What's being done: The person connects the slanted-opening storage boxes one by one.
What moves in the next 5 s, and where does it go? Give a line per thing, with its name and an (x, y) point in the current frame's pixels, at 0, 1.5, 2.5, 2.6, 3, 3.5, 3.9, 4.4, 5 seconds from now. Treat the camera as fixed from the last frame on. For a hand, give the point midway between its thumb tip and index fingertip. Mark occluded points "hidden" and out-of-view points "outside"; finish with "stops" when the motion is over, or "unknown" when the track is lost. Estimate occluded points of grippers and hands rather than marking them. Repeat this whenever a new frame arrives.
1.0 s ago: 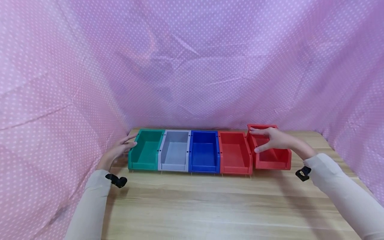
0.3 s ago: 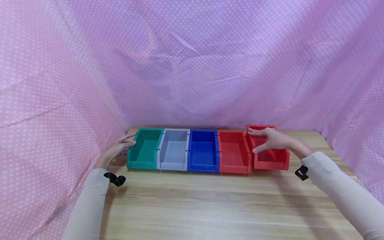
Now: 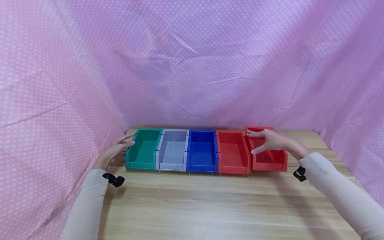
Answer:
red storage box: (266, 150) (264, 153) (264, 154) (264, 154) (265, 154) (274, 151) (278, 149) (278, 149) hidden
connected row of green, gray, blue and red storage boxes: (188, 151) (189, 151) (188, 152) (188, 152) (189, 152) (199, 149) (203, 147) (203, 148) hidden
left hand: (131, 138) (131, 139) (131, 139) (131, 139) (132, 139) (142, 137) (146, 137) (146, 136) unknown
right hand: (249, 144) (247, 148) (246, 149) (246, 149) (248, 148) (257, 146) (261, 144) (262, 144) unknown

